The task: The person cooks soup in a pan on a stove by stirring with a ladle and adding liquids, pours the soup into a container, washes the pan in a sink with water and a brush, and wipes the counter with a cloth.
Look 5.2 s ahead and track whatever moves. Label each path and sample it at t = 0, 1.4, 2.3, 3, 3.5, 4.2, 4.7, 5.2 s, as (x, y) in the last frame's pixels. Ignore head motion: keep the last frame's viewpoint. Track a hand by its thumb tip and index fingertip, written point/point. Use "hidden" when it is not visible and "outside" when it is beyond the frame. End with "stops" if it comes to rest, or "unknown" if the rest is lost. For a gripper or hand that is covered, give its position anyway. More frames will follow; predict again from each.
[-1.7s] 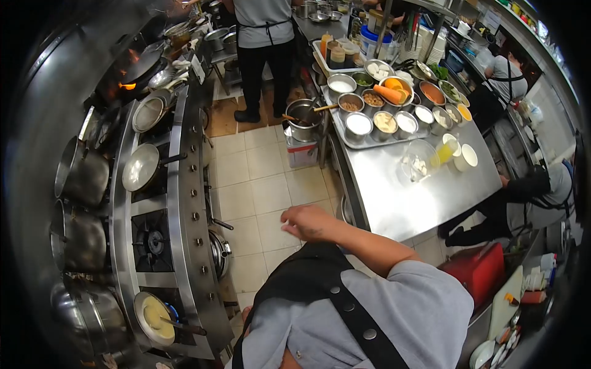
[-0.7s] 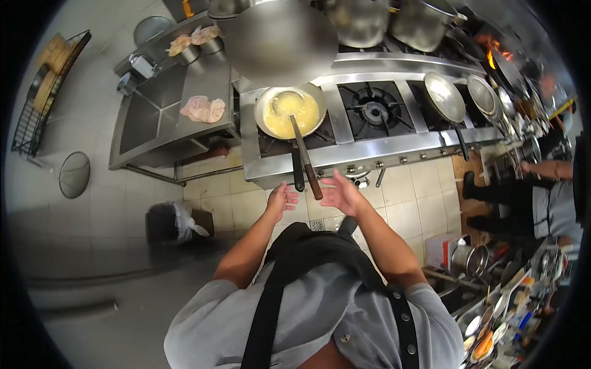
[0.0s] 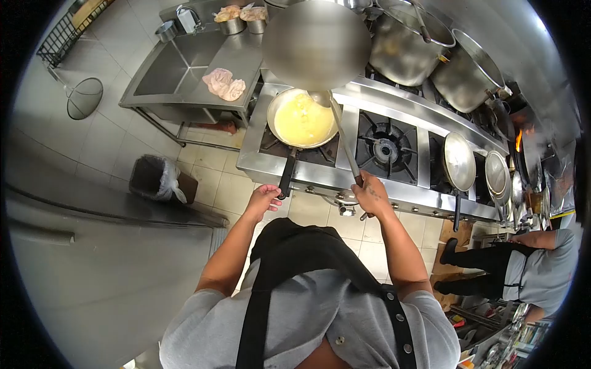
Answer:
long metal ladle with wooden handle: (345, 143) (309, 157) (305, 154) stops
small steel cup of white liquid: hidden hidden outside outside outside (461, 284) (382, 177) (274, 109)
left hand: (278, 189)/(278, 190) (281, 195)/(284, 193) (283, 181)/(286, 187) (287, 188)/(292, 191) (288, 191)/(290, 192) (300, 180)/(304, 186) (262, 186)/(266, 183) (178, 73)/(182, 74)
right hand: (354, 188)/(358, 183) (295, 194)/(295, 192) outside outside outside (457, 299)/(454, 299) (382, 162)/(382, 169) (260, 80)/(260, 82)

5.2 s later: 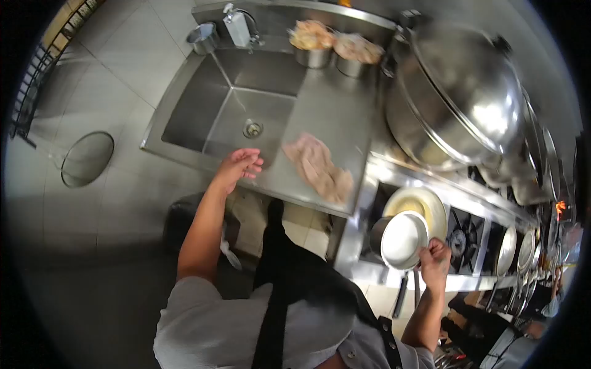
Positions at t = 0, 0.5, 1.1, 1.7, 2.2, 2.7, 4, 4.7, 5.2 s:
frying pan with black handle and yellow soup: (418, 208) (418, 208) (418, 208) (418, 208) (418, 208) (418, 208) (418, 208) (418, 208) (410, 220)
long metal ladle with wooden handle: (416, 281) (416, 281) (416, 281) (416, 281) (416, 281) (416, 281) (416, 281) (427, 275) (427, 285)
small steel cup of white liquid: (400, 240) (279, 119) (242, 77) (243, 77) (279, 90) (316, 115) stops
left hand: (257, 157)/(260, 152) (260, 49)/(261, 49) (231, 49)/(232, 48) (239, 49)/(241, 50) (266, 40)/(264, 45) (255, 41)/(253, 38) (325, 162)/(329, 151) (356, 258)/(358, 254) (404, 306)/(400, 305)
right hand: (422, 249)/(424, 258) (298, 125)/(303, 132) (248, 77)/(254, 79) (248, 77)/(252, 81) (290, 97)/(296, 102) (324, 125)/(327, 132) (443, 307)/(443, 310) (421, 322)/(419, 317) (417, 321)/(417, 318)

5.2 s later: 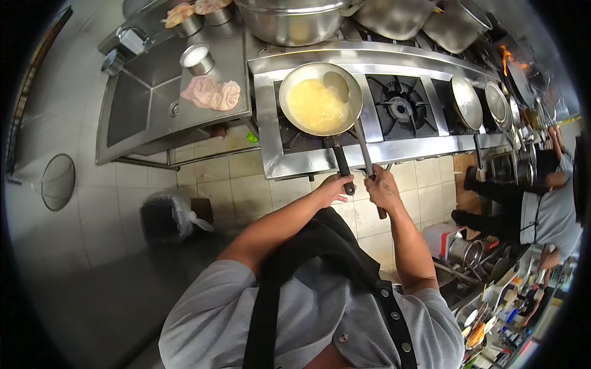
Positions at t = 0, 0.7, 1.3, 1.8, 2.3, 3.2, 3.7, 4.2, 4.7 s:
long metal ladle with wooden handle: (361, 140) (368, 130) (353, 139) (353, 140) (356, 141) (363, 140) (352, 134) (342, 123) (342, 133)
small steel cup of white liquid: (197, 60) (197, 60) (197, 60) (197, 60) (197, 60) (197, 60) (197, 60) (197, 60) (211, 67)
pink cloth: (211, 93) (211, 93) (211, 93) (211, 93) (211, 93) (211, 93) (211, 92) (206, 105) (206, 105)
left hand: (351, 177)/(351, 181) (327, 183)/(322, 188) (255, 109)/(254, 108) (251, 102)/(251, 105) (326, 179)/(319, 183) (259, 158)/(252, 154) (222, 101)/(210, 86) (190, 67)/(181, 70) (198, 72)/(193, 67)
right hand: (368, 180)/(369, 178) (389, 174)/(390, 175) (372, 177)/(364, 172) (346, 179)/(346, 172) (353, 182)/(356, 178) (366, 185)/(364, 182) (353, 181)/(351, 176) (340, 170)/(339, 166) (337, 180)/(336, 175)

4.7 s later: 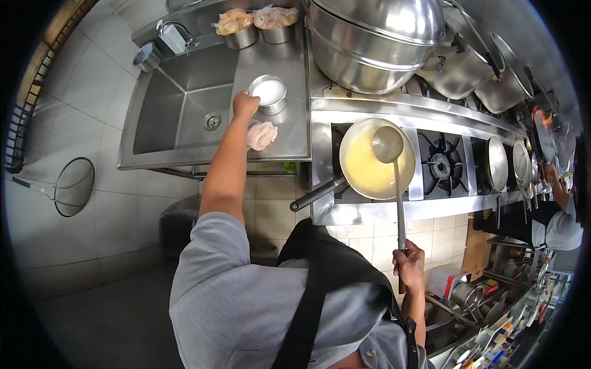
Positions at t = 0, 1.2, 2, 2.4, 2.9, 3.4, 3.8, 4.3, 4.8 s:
long metal ladle with wooden handle: (400, 201) (422, 218) (418, 217) (423, 217) (418, 208) (420, 219) stops
small steel cup of white liquid: (269, 95) (276, 109) stops
left hand: (255, 100)/(248, 90) (276, 110)/(271, 94) (274, 107)/(268, 100) (273, 108)/(272, 97) stops
right hand: (397, 252)/(394, 247) (407, 266)/(410, 262) (405, 264)/(405, 263) (410, 265)/(410, 263) (405, 261)/(405, 254) (407, 274)/(406, 269) stops

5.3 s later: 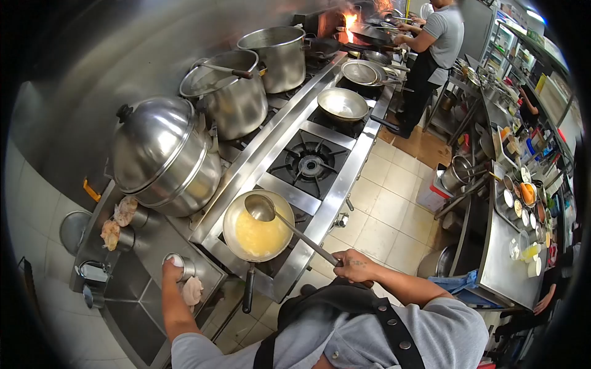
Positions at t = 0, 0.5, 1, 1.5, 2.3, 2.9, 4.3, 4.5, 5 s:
long metal ladle with wooden handle: (298, 233) (301, 237) (300, 237) (295, 239) (290, 243) (287, 244) (283, 238) (280, 239) (285, 240)
right hand: (337, 270)/(338, 268) (340, 275)/(341, 273) (337, 272)/(339, 270) (333, 274)/(332, 272) (330, 276)/(324, 271) (327, 280)/(321, 274) (323, 272)/(317, 266) (320, 273)/(313, 265) (327, 275)/(320, 268)

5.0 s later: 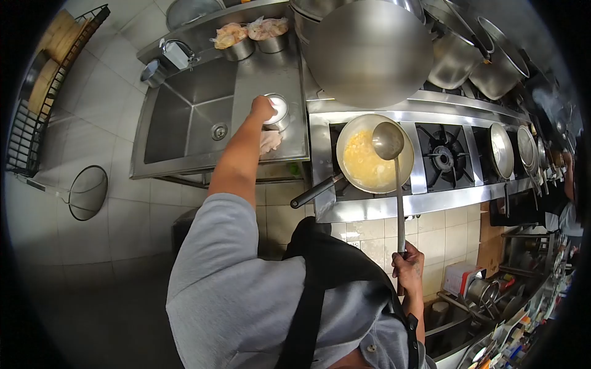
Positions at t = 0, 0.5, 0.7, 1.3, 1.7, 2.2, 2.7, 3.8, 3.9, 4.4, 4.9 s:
left hand: (275, 112)/(271, 107) (273, 111)/(275, 103) (274, 117)/(281, 104) (273, 114)/(278, 104) (274, 110)/(275, 101) (269, 111)/(271, 102) (270, 118)/(276, 106) (276, 104)/(272, 103) (277, 101)/(272, 102) (269, 108)/(272, 106) (265, 91)/(271, 91)

